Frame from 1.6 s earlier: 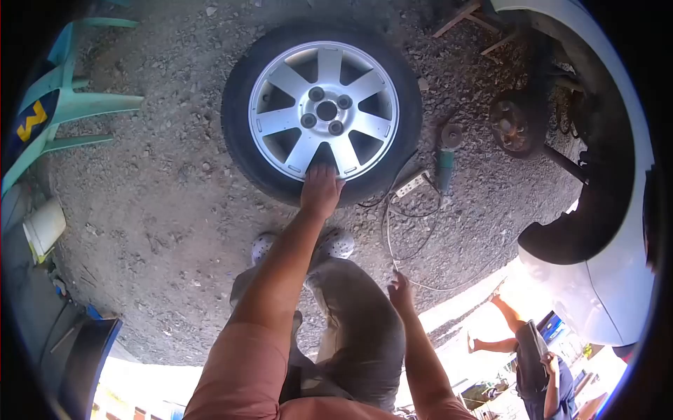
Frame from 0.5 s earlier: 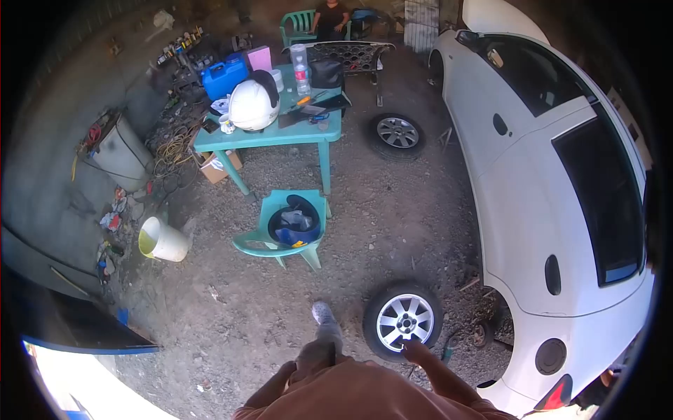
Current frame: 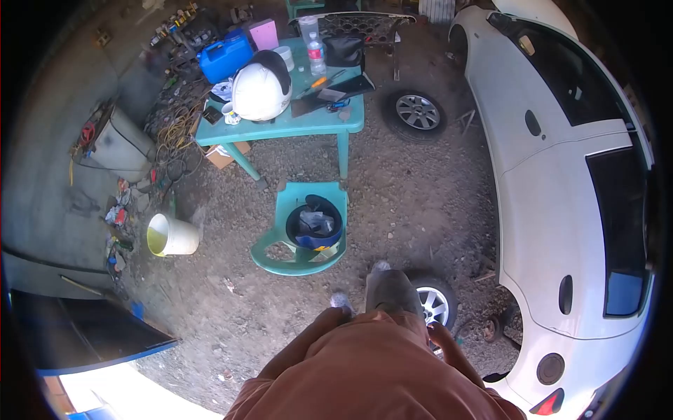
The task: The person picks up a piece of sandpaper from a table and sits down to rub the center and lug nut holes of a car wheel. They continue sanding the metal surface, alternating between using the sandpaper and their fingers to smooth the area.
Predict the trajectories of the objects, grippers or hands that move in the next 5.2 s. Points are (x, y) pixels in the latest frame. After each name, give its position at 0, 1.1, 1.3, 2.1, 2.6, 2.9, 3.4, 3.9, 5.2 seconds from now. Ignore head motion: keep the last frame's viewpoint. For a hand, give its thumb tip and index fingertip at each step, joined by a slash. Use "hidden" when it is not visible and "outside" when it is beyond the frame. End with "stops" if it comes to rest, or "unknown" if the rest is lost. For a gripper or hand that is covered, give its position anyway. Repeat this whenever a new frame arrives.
dark brown sandpaper sheet: (302, 106) (302, 101) (300, 100) (299, 102) (304, 105) (334, 82) (381, 85) (430, 183) (410, 243)
left hand: (351, 321)/(344, 319) (302, 116)/(289, 123) (302, 113)/(285, 120) (298, 117)/(293, 124) (296, 126)/(296, 131) (338, 109)/(336, 112) (399, 86)/(393, 85) (459, 207)/(456, 213) (437, 257)/(441, 258)
right hand: (425, 330)/(425, 328) (459, 219)/(458, 221) (458, 194)/(457, 197) (443, 138)/(443, 140) (434, 106)/(433, 107) (392, 80)/(388, 85) (370, 92)/(367, 98) (416, 179)/(409, 186) (397, 253)/(390, 262)

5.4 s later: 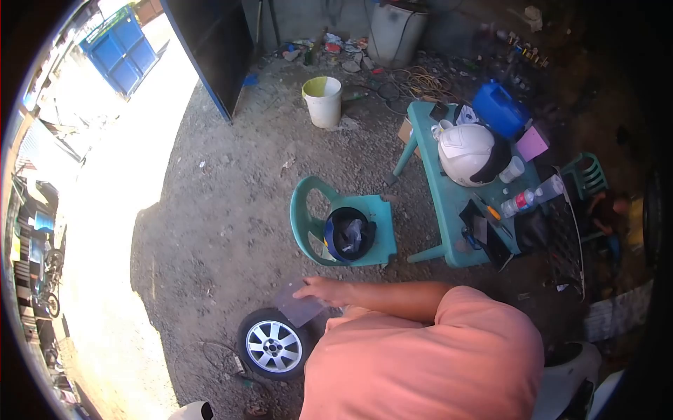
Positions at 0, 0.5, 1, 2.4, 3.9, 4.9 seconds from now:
dark brown sandpaper sheet: (299, 302) (298, 294) (292, 317) (270, 347) stops
left hand: (318, 350)/(318, 355) (315, 352)/(315, 356) (316, 378)/(329, 382) (279, 377)/(285, 382) unknown
right hand: (295, 295)/(288, 291) (296, 285)/(291, 285) (288, 313)/(282, 313) (267, 348)/(266, 346) stops

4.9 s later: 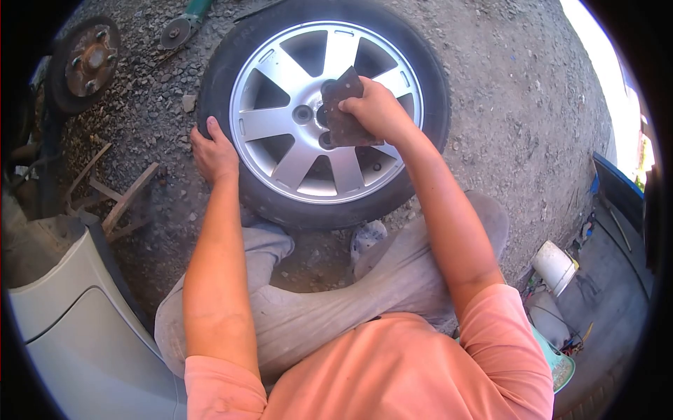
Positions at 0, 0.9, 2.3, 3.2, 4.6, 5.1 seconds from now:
dark brown sandpaper sheet: (347, 109) (343, 110) (319, 115) (320, 117) (319, 122) (318, 116)
right hand: (346, 102)/(345, 91) (339, 102)/(337, 91) (342, 123)/(313, 107) (345, 121)/(314, 109) (337, 127)/(309, 114) (338, 123)/(314, 99)

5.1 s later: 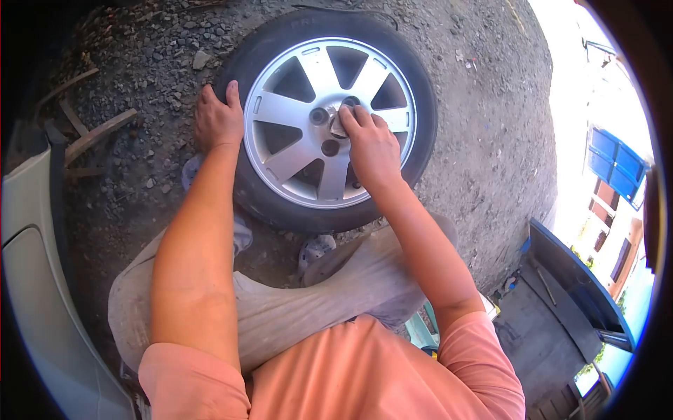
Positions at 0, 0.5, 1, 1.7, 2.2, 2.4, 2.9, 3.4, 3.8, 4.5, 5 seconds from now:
right hand: (354, 136)/(344, 109) (361, 139)/(347, 119) (361, 140)/(345, 117) (355, 141)/(341, 118) (349, 140)/(339, 118) (349, 138)/(338, 117) (351, 142)/(338, 120) (358, 143)/(340, 120) (360, 142)/(341, 117) (351, 141)/(342, 117) (355, 139)/(339, 124)

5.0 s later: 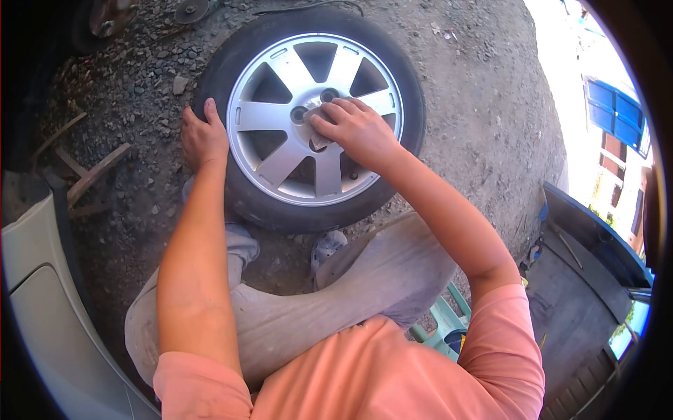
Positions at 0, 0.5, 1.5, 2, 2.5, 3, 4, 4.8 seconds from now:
dark brown sandpaper sheet: (321, 130) (311, 129) (487, 106) (467, 98) (430, 161) (351, 123) (335, 117) (335, 119)
left hand: (210, 99)/(188, 110) (211, 100)/(188, 110) (343, 137)/(337, 104) (351, 187)/(341, 182) (344, 193)/(337, 185) (369, 140)/(367, 126) (322, 13)/(315, 20) (321, 15)/(316, 24)
right hand: (336, 129)/(316, 118) (322, 132)/(303, 124) (491, 102)/(485, 87) (478, 94)/(472, 84) (436, 157)/(443, 147) (344, 133)/(352, 120) (336, 106)/(341, 92) (338, 109)/(343, 95)

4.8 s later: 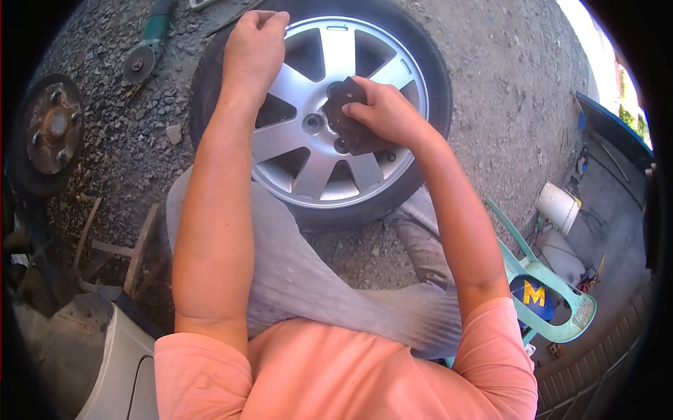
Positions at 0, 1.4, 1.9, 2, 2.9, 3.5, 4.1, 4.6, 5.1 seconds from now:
dark brown sandpaper sheet: (352, 117) (346, 129) (338, 136) (331, 128) (337, 131) (330, 129) (334, 138) (333, 134) (361, 121)
left hand: (279, 11)/(280, 21) (303, 99)/(315, 94) (308, 121)/(327, 109) (306, 116)/(325, 97) (303, 120)/(327, 108) (302, 127)/(326, 103) (304, 116)/(322, 101) (299, 78)/(306, 64) (303, 71)/(308, 54)
right hand: (352, 106)/(350, 84) (352, 112)/(358, 101) (349, 114)/(354, 100) (345, 113)/(352, 100) (349, 113)/(358, 97) (344, 111)/(351, 99) (345, 121)/(351, 109) (346, 118)/(351, 103) (364, 105)/(367, 84)

